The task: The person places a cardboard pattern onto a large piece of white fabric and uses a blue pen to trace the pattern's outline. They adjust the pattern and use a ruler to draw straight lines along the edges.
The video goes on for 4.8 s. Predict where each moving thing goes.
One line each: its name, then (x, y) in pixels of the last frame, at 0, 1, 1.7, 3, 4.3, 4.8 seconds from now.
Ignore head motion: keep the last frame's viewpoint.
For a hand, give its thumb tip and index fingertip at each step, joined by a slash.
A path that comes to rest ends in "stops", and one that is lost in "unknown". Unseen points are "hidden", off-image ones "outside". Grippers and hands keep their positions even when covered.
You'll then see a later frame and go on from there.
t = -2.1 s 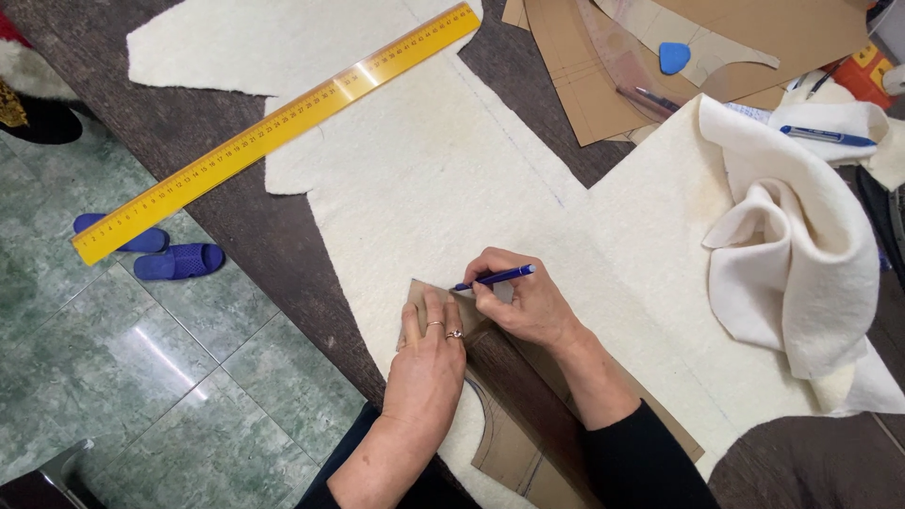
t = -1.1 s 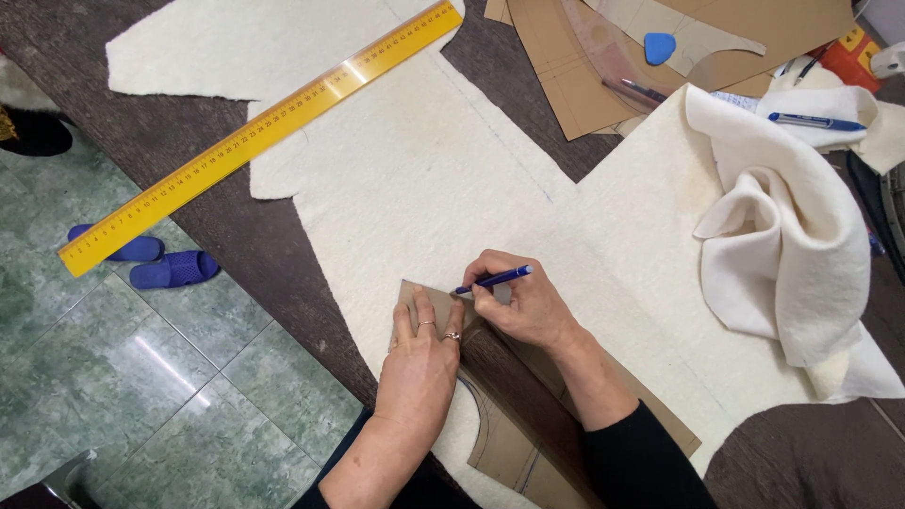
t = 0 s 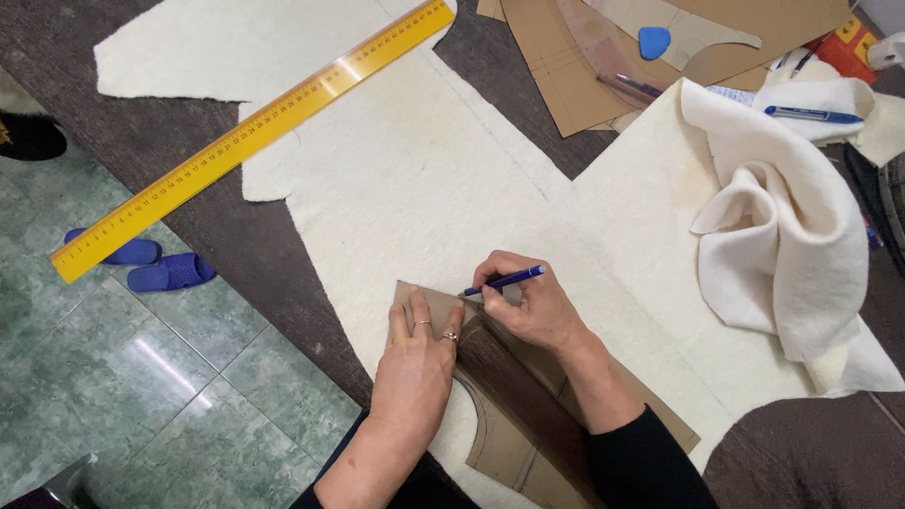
blue pen: (502, 281) (501, 284) (513, 284) (526, 287) (543, 302) (540, 303)
left hand: (441, 345)/(458, 302) (443, 345)/(459, 304) (442, 344)/(458, 303) (438, 344)/(458, 302) (470, 302)/(460, 305) (473, 301)/(461, 305)
right hand: (489, 289)/(477, 289) (486, 289)/(477, 290) (499, 293)/(486, 294) (512, 298)/(499, 296) (517, 303)/(509, 297) (515, 305)/(508, 297)

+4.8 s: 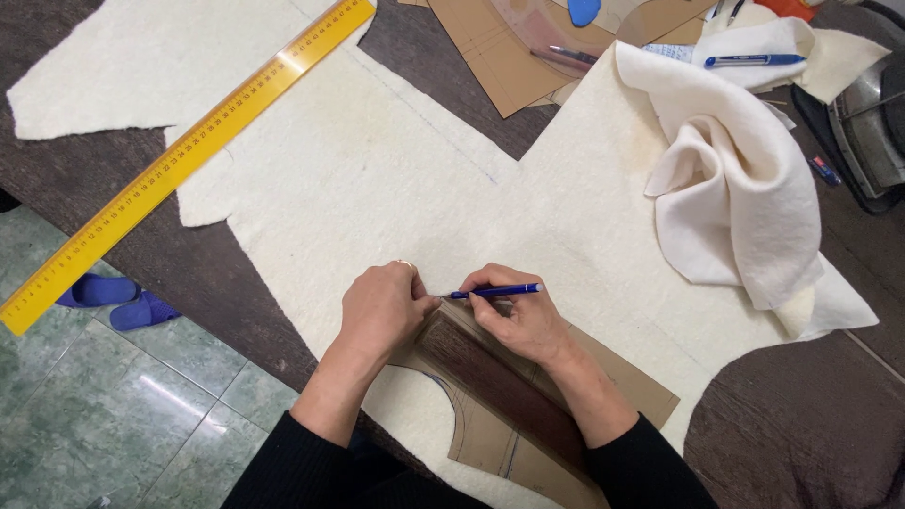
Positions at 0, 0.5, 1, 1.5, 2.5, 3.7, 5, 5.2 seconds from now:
blue pen: (495, 291) (502, 292) (502, 290) (510, 290) (529, 296) (536, 297) (544, 296) (546, 296)
left hand: (430, 298)/(419, 304) (430, 300)/(418, 307) (431, 299)/(416, 306) (432, 298)/(418, 309) (558, 392)/(505, 321) (564, 395)/(510, 318) (563, 396)/(510, 326) (564, 397)/(510, 326)
right hand: (471, 296)/(463, 290) (478, 297)/(469, 292) (480, 295)/(471, 292) (487, 297)/(478, 294) (505, 300)/(500, 297) (519, 300)/(510, 302) (528, 301)/(516, 301) (529, 300)/(518, 301)

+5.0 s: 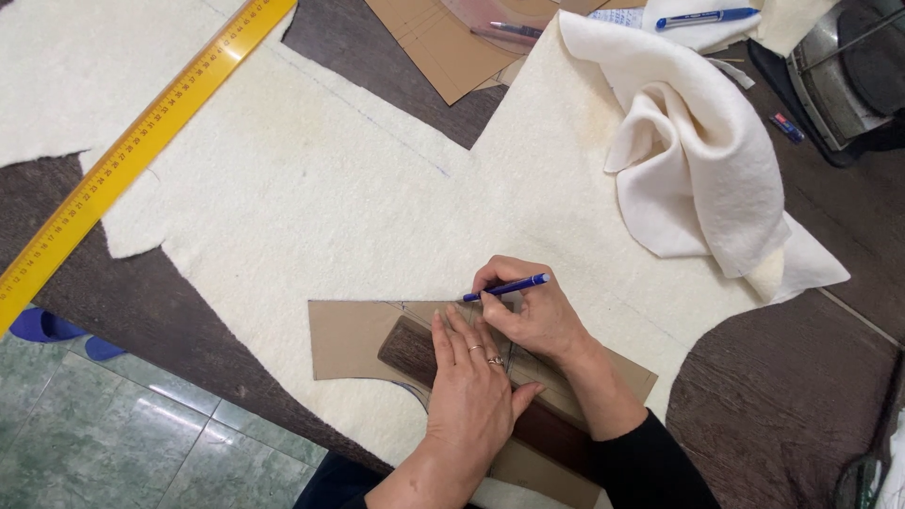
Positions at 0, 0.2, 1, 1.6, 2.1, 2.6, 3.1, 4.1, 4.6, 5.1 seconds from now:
blue pen: (505, 288) (507, 289) (516, 288) (524, 290) (534, 290) (538, 290) (542, 290) (554, 290) (558, 293) (568, 290)
left hand: (538, 386)/(479, 320) (539, 387)/(479, 320) (543, 381)/(486, 315) (544, 382)/(490, 313) (543, 383)/(494, 315) (545, 383)/(497, 312) (544, 383)/(497, 312) (543, 384)/(502, 313) stops
right hand: (490, 295)/(477, 297) (490, 295)/(479, 296) (499, 295)/(488, 296) (509, 298)/(496, 299) (515, 300)/(503, 300) (518, 299)/(507, 301) (522, 298)/(511, 300) (534, 299)/(522, 301) (539, 300)/(527, 300) (543, 295)/(536, 298)

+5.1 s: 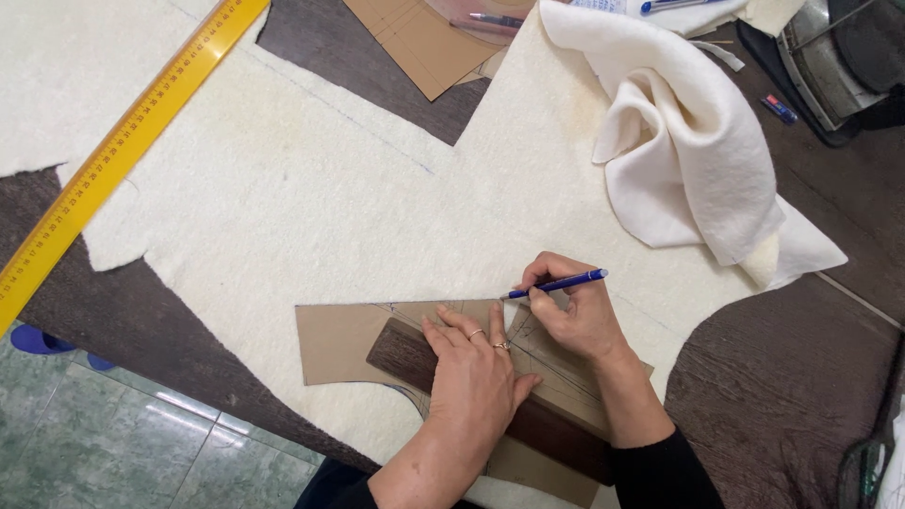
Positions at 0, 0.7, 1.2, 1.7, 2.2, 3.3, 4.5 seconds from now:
blue pen: (557, 284) (556, 285) (558, 285) (561, 284) (586, 304) (556, 319) (555, 314)
left hand: (537, 377)/(497, 305) (538, 376)/(502, 306) (538, 377)/(502, 307) (539, 376)/(503, 306) (470, 330)/(465, 316) (495, 327)/(487, 318) (494, 329)/(492, 314)
right hand: (532, 290)/(525, 294) (533, 292)/(523, 294) (536, 294)/(524, 294) (537, 292)/(528, 294) (553, 306)/(543, 296) (529, 324)/(525, 323) (527, 320)/(521, 319)

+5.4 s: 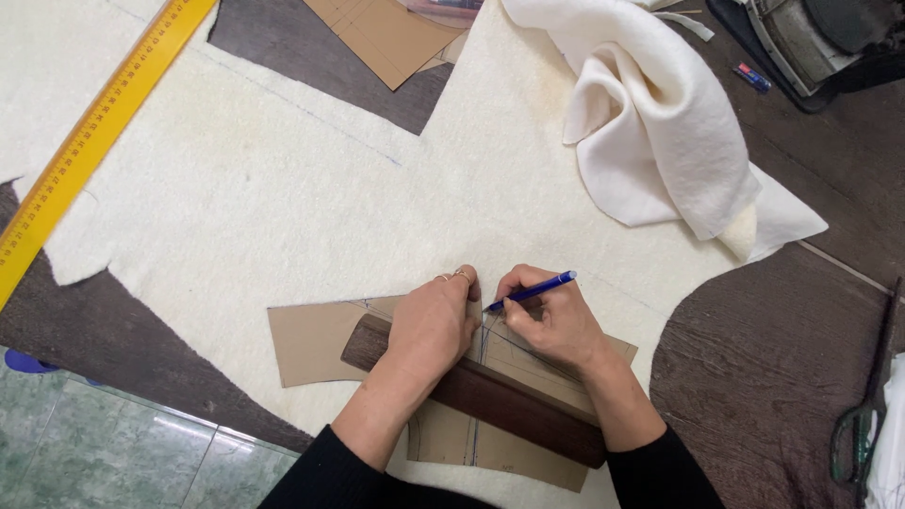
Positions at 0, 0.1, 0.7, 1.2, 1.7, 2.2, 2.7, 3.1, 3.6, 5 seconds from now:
left hand: (468, 322)/(469, 302) (469, 321)/(469, 301) (468, 314)/(470, 300) (468, 313)/(470, 299) (469, 312)/(469, 298) (468, 314)/(469, 298) (469, 313)/(470, 298) (468, 314)/(467, 298) (467, 315)/(468, 297) (522, 368)/(493, 309)

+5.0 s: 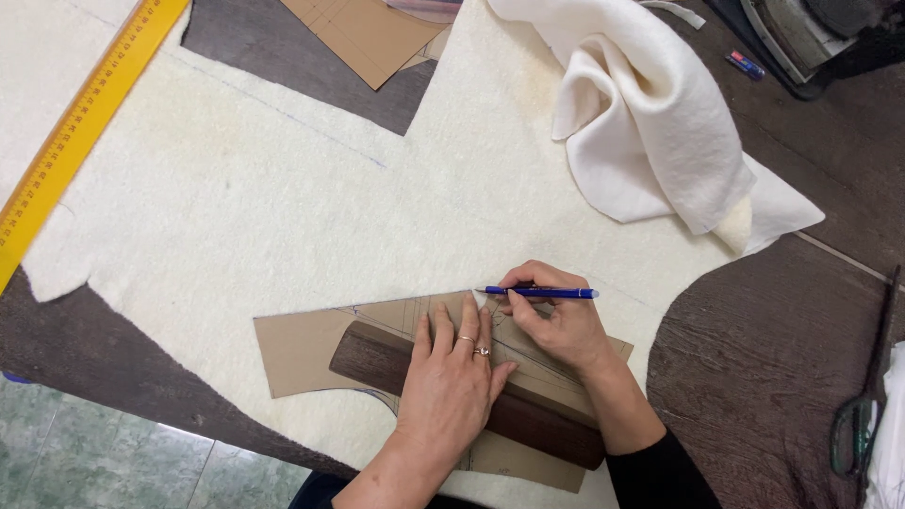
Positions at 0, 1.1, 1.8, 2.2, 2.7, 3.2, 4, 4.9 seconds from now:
blue pen: (537, 291) (547, 290) (502, 288) (495, 289) (490, 290) (492, 286) (500, 275) (497, 281)
left hand: (515, 365)/(485, 306) (531, 385)/(498, 315) (565, 414)/(507, 340) (569, 409)/(511, 341) (567, 411)/(513, 362) (566, 410)/(511, 362) (564, 402)/(510, 361) (561, 393)/(514, 355)
right hand: (509, 293)/(499, 292) (519, 295)/(512, 298) (486, 305)/(484, 311) (478, 307)/(480, 311) (477, 310)/(477, 312) (482, 305)/(477, 309) (494, 295)/(486, 299) (493, 299)/(485, 303)

